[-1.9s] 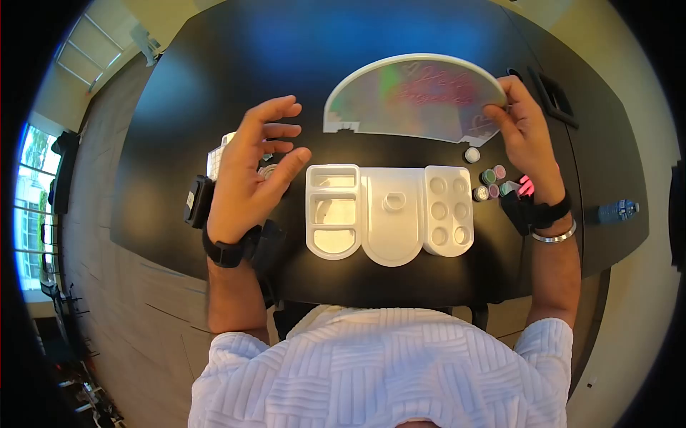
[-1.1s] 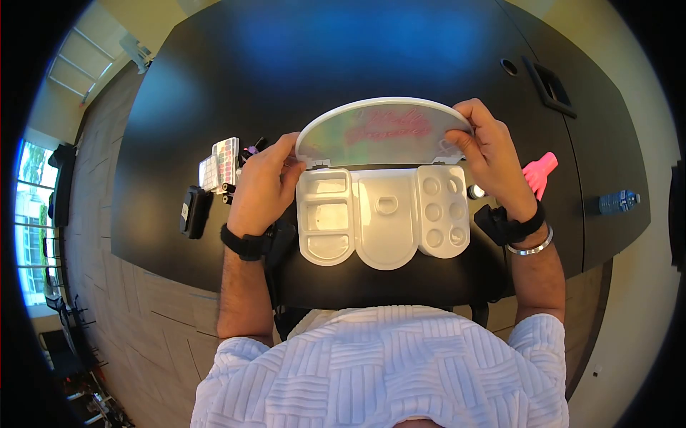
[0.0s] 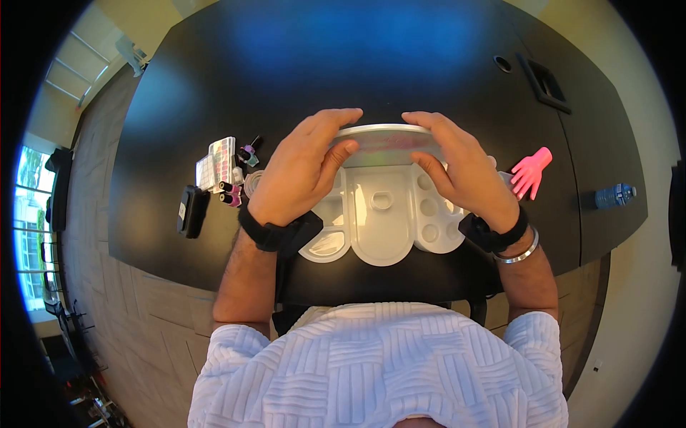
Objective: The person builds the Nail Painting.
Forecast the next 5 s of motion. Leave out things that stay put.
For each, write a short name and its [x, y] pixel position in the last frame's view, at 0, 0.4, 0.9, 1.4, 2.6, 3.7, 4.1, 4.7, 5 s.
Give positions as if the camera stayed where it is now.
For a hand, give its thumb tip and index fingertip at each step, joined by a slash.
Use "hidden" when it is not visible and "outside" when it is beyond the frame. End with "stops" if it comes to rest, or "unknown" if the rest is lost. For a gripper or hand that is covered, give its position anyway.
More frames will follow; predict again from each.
iridescent semicircular backdrop panel: [383, 144] [386, 146] [387, 148] [384, 154] [366, 93] [371, 86] stops
white compartment tray base: [382, 212] [382, 212] [382, 212] [383, 209] [380, 155] [375, 160] stops
pink practice hand: [531, 171] [531, 171] [531, 171] [531, 171] [529, 170] [549, 153] [438, 144] [379, 144] [378, 144]
left hand: [355, 138]/[356, 110] [355, 139]/[348, 137] [355, 142]/[346, 141] [354, 145]/[348, 144] [339, 76]/[330, 82] [275, 153]/[273, 138] [322, 173]/[318, 157] [360, 146]/[356, 124] [364, 138]/[359, 120]
right hand: [415, 151]/[409, 116] [417, 143]/[422, 135] [417, 144]/[426, 138] [420, 148]/[425, 140] [525, 171]/[540, 148] [551, 153]/[564, 141] [457, 145]/[452, 123] [394, 139]/[387, 125] [392, 139]/[390, 127]

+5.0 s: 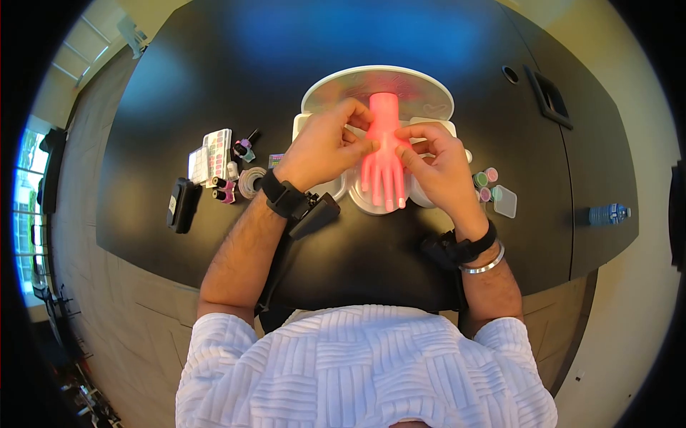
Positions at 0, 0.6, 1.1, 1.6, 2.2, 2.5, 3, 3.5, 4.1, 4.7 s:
left hand: [371, 142]/[367, 122] [370, 144]/[366, 124] [373, 138]/[368, 120] [371, 143]/[368, 125] [369, 139]/[379, 133] [369, 146]/[379, 133] [369, 150]/[377, 138] [373, 138]/[378, 132] [334, 162]/[334, 142] [266, 195]/[265, 180]
right hand: [399, 146]/[398, 133] [401, 147]/[397, 128] [405, 149]/[400, 130] [405, 154]/[397, 137] [400, 161]/[394, 143] [400, 163]/[396, 147] [400, 163]/[399, 150] [398, 165]/[392, 151] [478, 160]/[483, 138] [501, 214]/[508, 183]

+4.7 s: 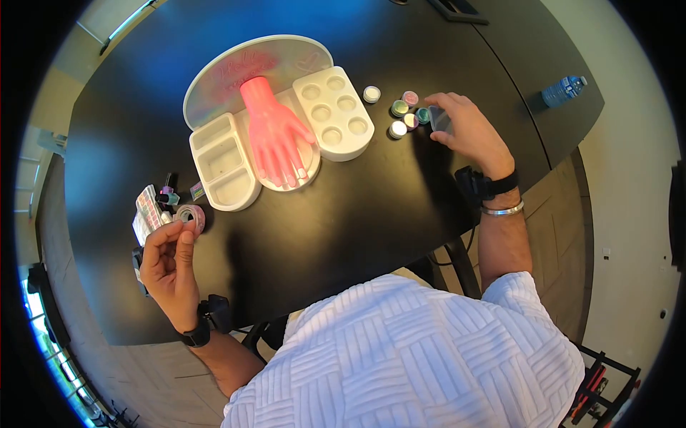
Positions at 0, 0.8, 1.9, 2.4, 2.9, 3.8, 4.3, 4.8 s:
purple glitter pot: [411, 121] [411, 121] [384, 106] [313, 91] stops
white glitter pot: [371, 95] [371, 95] [371, 95] [371, 95] [371, 95] [371, 95] [375, 98] [360, 127]
left hand: [185, 230]/[179, 218] [192, 228]/[186, 218] [188, 195]/[187, 183] [195, 194]/[192, 182] [198, 193]/[196, 181] [177, 198]/[176, 184] stops
right hand: [436, 133]/[428, 99] [425, 122]/[413, 90] [387, 110]/[383, 95] [317, 95]/[314, 85] [333, 94]/[316, 88] [406, 118]/[398, 100] [379, 99]/[372, 88] [362, 130]/[364, 121]

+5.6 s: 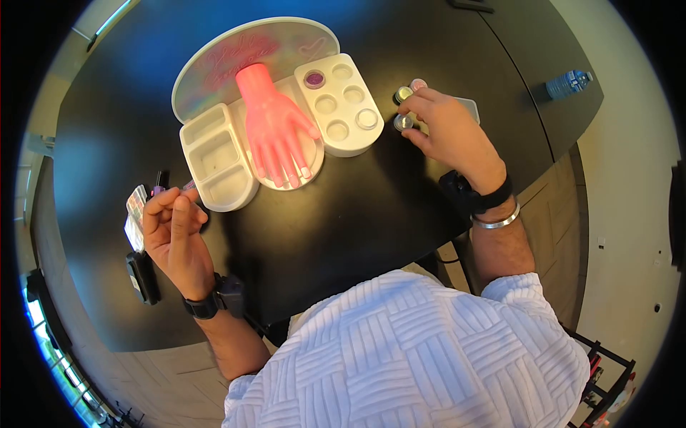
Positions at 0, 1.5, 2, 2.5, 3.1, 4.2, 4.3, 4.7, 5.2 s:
silver glitter pot: [403, 122] [336, 130] stops
teal glitter pot: [432, 111] [432, 111] [434, 114] [386, 97] [351, 94] hidden hidden hidden [355, 95]
green glitter pot: [403, 95] [403, 95] [403, 95] hidden hidden [354, 90] [338, 95] [326, 103] [326, 104]
left hand: [176, 200]/[173, 185] [180, 229]/[173, 216] [176, 232]/[167, 219] [177, 237]/[168, 225] [179, 233]/[170, 222] [183, 235]/[174, 224] [183, 235]/[176, 225] [184, 233]/[172, 224] [179, 236]/[171, 227]
right hand: [406, 125]/[406, 111] [356, 135]/[349, 127] [436, 116]/[437, 94] [396, 101]/[397, 87] [363, 97]/[357, 92] [363, 96]/[365, 86] [345, 98]/[347, 93] [333, 106]/[332, 103] [404, 80]/[398, 67]

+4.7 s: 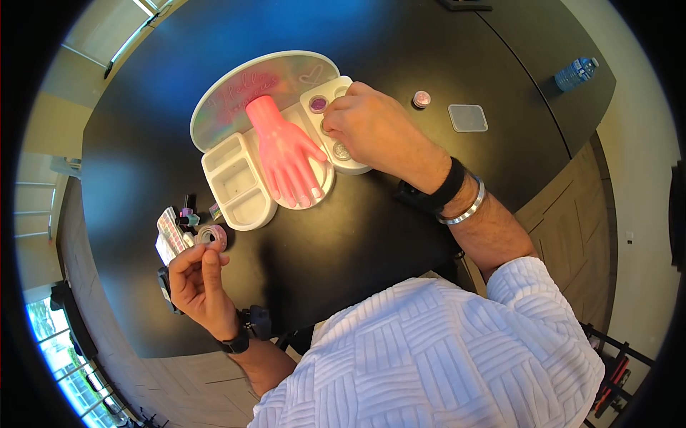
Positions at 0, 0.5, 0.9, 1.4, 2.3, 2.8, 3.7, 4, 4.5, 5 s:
pink glitter pot: [421, 100] [421, 100] [390, 92] [340, 94] stops
clear plastic card: [467, 118] [467, 118] [467, 118] [467, 118] [467, 118] [465, 118] [447, 127] [422, 121] [406, 140] [435, 133]
left hand: [208, 250]/[197, 243] [203, 253]/[196, 245] [211, 250]/[200, 243] [213, 252]/[201, 246] [216, 251]/[204, 244] [217, 246]/[205, 238] [248, 238]/[236, 224] [262, 239]/[249, 217] [271, 245]/[255, 226] [224, 246]/[209, 238]
right hand: [336, 128]/[336, 126] [403, 95]/[395, 83] [392, 87]/[393, 83] [342, 91]/[344, 86] [375, 111]/[346, 91] [466, 121]/[461, 92] [452, 129]/[457, 110] [429, 125]/[441, 116] [410, 144]/[415, 133] [437, 129]/[430, 110]

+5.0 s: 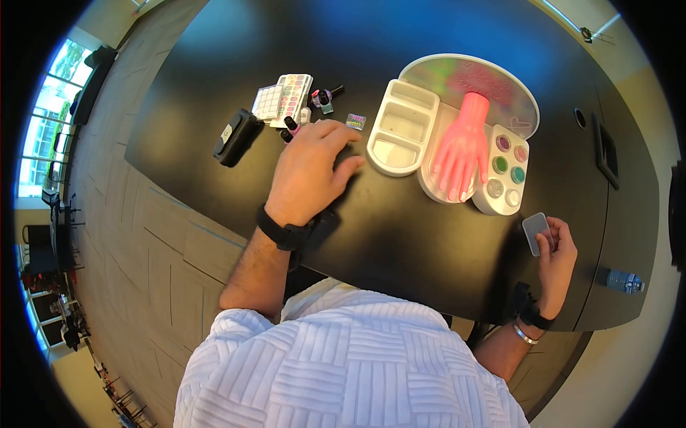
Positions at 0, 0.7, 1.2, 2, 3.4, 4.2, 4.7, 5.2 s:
pink glitter tape roll: [330, 139] [328, 144] [356, 131] [413, 124] [416, 130] [408, 127] stops
small rhinestone sticker sheet: [356, 122] [356, 122] [356, 122] [356, 122] [356, 122] [356, 122] [357, 121] [387, 110]
left hand: [357, 156]/[353, 137] [343, 156]/[329, 124] [358, 142]/[370, 115] [411, 133]/[427, 112] [423, 142]/[431, 115] [347, 128]/[359, 111] [348, 124]/[353, 112] [386, 105]/[382, 102]
right hand: [541, 232]/[548, 218] [546, 227]/[554, 221] [523, 230]/[532, 225] [487, 217]/[495, 213] [500, 214]/[508, 210] [510, 216]/[519, 214] [521, 217]/[527, 214] [522, 216]/[529, 215]

